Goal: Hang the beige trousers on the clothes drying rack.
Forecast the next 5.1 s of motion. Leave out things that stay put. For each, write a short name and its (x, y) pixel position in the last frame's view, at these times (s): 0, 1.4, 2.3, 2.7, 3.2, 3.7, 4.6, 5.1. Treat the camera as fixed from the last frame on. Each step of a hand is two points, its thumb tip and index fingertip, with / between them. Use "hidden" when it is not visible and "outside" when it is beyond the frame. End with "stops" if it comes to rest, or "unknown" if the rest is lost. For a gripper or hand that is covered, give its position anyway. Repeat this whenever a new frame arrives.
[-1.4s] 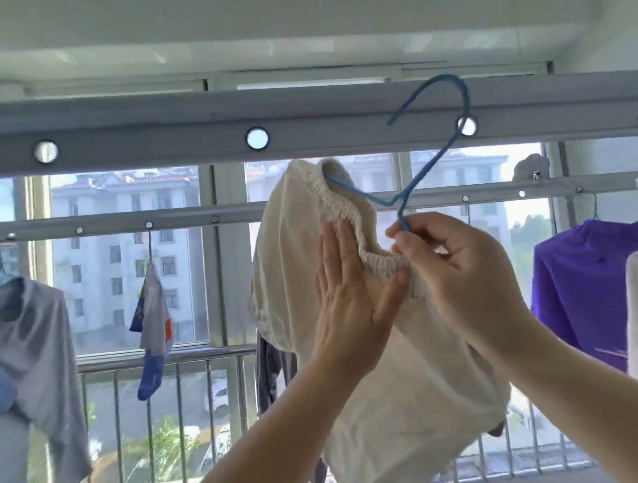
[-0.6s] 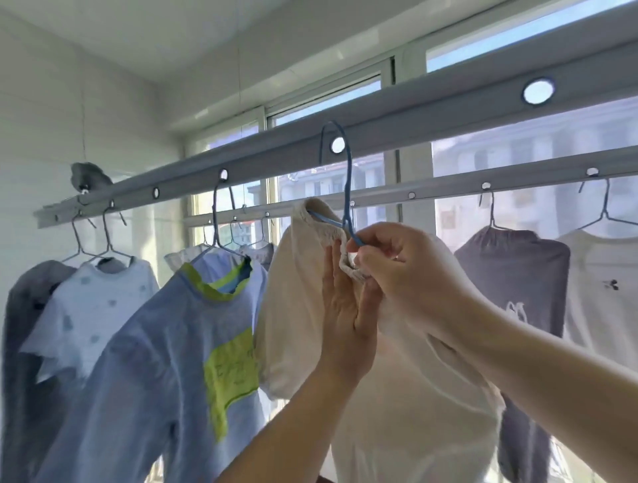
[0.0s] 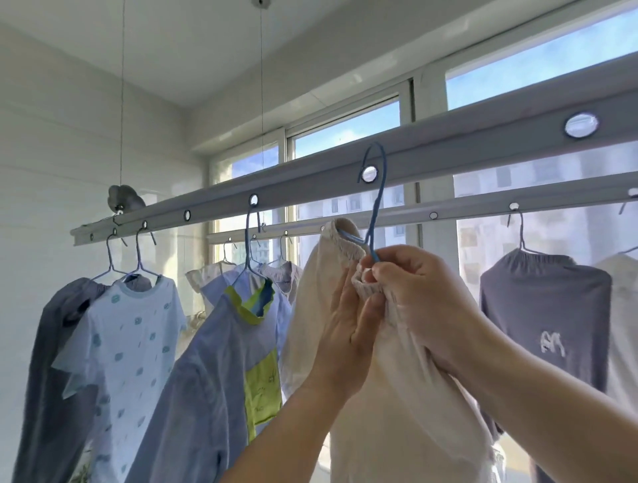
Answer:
beige trousers on a blue hanger: (389, 378) (301, 400) (195, 349) (180, 350) (188, 340) (222, 334) (236, 362) (255, 362)
blue and green T-shirt on a hanger: (219, 388) (210, 417) (171, 349) (153, 366) (173, 359) (241, 278) stops
left hand: (378, 294)/(372, 259) (215, 272)/(220, 265) (167, 262)/(172, 247) (164, 266)/(172, 261) (195, 269)/(202, 265) (252, 252)/(264, 242) (293, 267)/(300, 231) (486, 298)/(501, 275)
right hand: (371, 270)/(355, 268) (298, 286)/(281, 290) (254, 260)/(237, 261) (245, 270)/(230, 271) (251, 270)/(237, 270) (271, 253)/(261, 258) (297, 258)/(288, 288) (490, 288)/(483, 309)

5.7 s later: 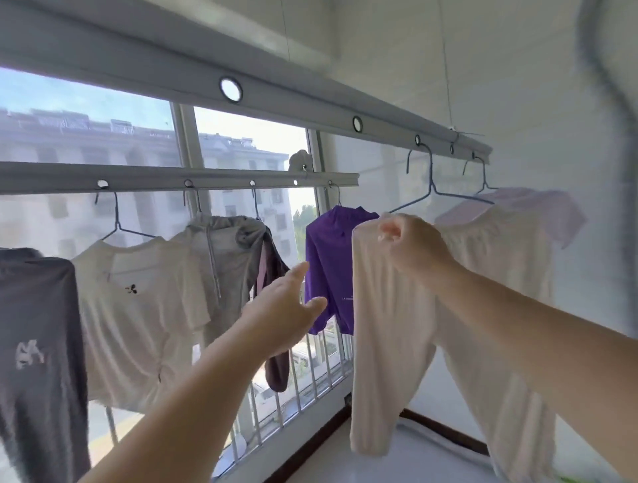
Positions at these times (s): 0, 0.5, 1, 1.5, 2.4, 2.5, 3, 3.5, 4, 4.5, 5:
pale pinkish cream trousers on a blue hanger: (449, 319) (458, 305) (449, 277) (404, 316) outside hidden hidden hidden outside hidden hidden
left hand: (328, 292)/(309, 251) (393, 252)/(380, 225) (418, 237)/(403, 195) (353, 265)/(308, 209) unknown
right hand: (383, 234)/(380, 226) (436, 191)/(440, 200) (458, 160)/(454, 174) (377, 196)/(371, 202) unknown

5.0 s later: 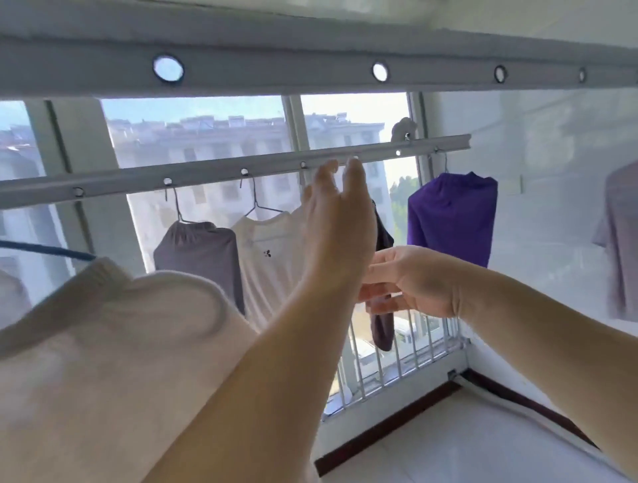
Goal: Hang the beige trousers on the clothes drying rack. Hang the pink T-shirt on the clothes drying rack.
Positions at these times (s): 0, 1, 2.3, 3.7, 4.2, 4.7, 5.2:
pink T-shirt on a blue hanger: (621, 244) (628, 228) outside (495, 458) (502, 475) outside outside
left hand: (351, 156)/(340, 152) (550, 200)/(535, 190) (561, 247)/(565, 240) (447, 406)/(434, 438) (430, 420)/(413, 449) (429, 451)/(429, 469) (446, 447)/(448, 468)
right hand: (348, 275)/(342, 283) outside outside (471, 398)/(485, 412) (470, 387)/(476, 405) (497, 379)/(502, 397) (475, 395)/(482, 411)

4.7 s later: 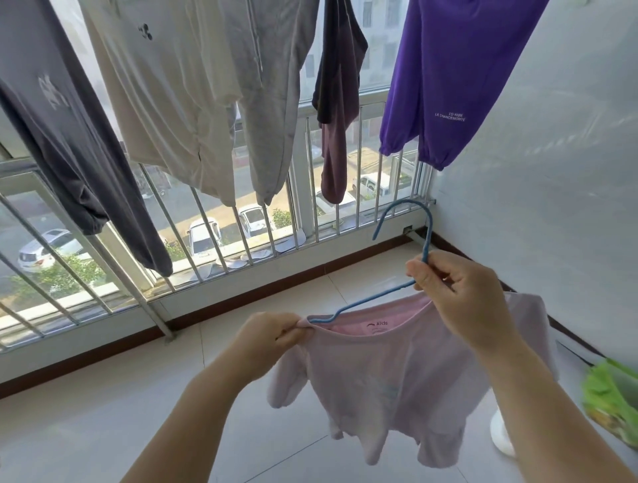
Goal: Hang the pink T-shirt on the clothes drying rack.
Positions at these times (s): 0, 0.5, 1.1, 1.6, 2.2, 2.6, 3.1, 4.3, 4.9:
pink T-shirt on a blue hanger: (399, 378) (363, 385) (277, 375) (217, 401) (210, 357) (94, 375) hidden hidden hidden
left hand: (310, 321)/(308, 336) (326, 323)/(315, 348) (179, 299)/(182, 311) (92, 328)/(111, 332) (69, 268)/outside unknown
right hand: (412, 260)/(414, 278) (376, 276)/(382, 291) (377, 286)/(360, 282) (285, 299)/(274, 275) (245, 194)/(224, 168) (71, 78)/outside unknown

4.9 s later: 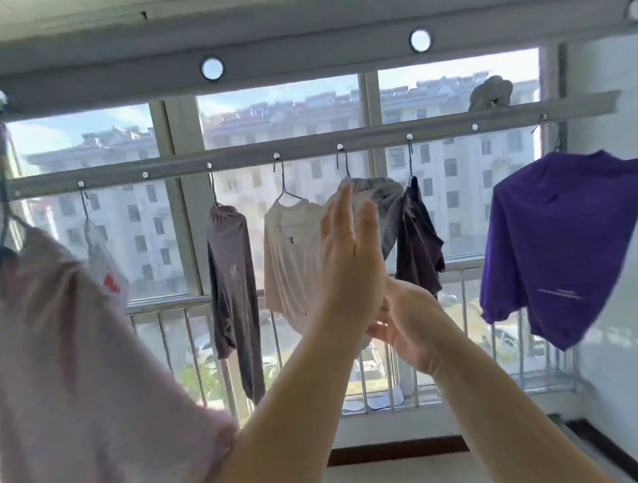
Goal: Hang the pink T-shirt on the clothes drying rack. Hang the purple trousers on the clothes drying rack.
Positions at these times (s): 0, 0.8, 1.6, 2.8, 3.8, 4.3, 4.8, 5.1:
purple trousers on a blue hanger: (558, 244) (558, 244) (558, 244) (548, 225) (558, 220) (553, 231) (560, 236) (560, 233)
left hand: (371, 200)/(355, 174) (459, 267)/(451, 261) (495, 236)/(492, 228) (547, 148)/(556, 160) (541, 157)/(518, 160) (537, 164)/(541, 160) (534, 168)/(540, 157) (536, 170)/(531, 146)
right hand: (364, 270)/(339, 285) (502, 291)/(484, 302) (530, 228)/(527, 228) (548, 143)/(554, 156) (546, 147)/(554, 156) (554, 146)/(555, 158) (573, 150)/(586, 157) (557, 156)/(558, 150)

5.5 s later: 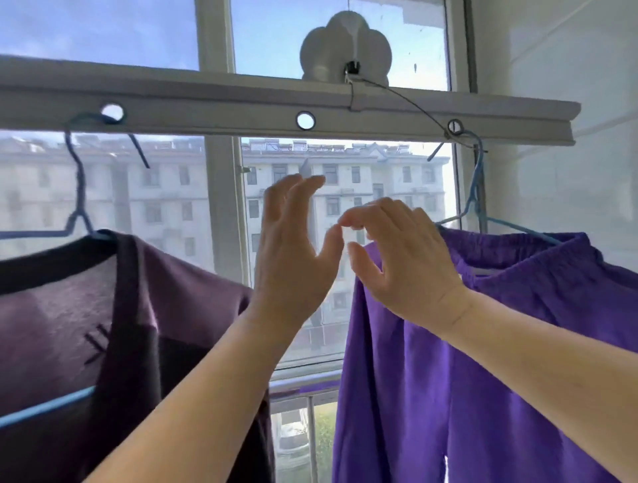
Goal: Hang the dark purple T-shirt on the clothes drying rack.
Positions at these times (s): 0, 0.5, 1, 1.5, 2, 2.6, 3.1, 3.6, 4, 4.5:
dark purple T-shirt on a blue hanger: (120, 368) (66, 447) (58, 466) outside outside outside outside outside outside outside
left hand: (336, 224)/(324, 178) (62, 215)/(70, 202) (20, 244)/(63, 221) outside outside outside/(0, 306) outside outside outside outside
right hand: (355, 240)/(345, 223) (122, 223)/(117, 198) (116, 229)/(137, 226) (162, 229)/(177, 205) (69, 272)/(67, 261) (200, 253)/(194, 234) (220, 274)/(220, 265) (232, 243)/(233, 244) (219, 234)/(218, 237) (222, 291)/(213, 286)

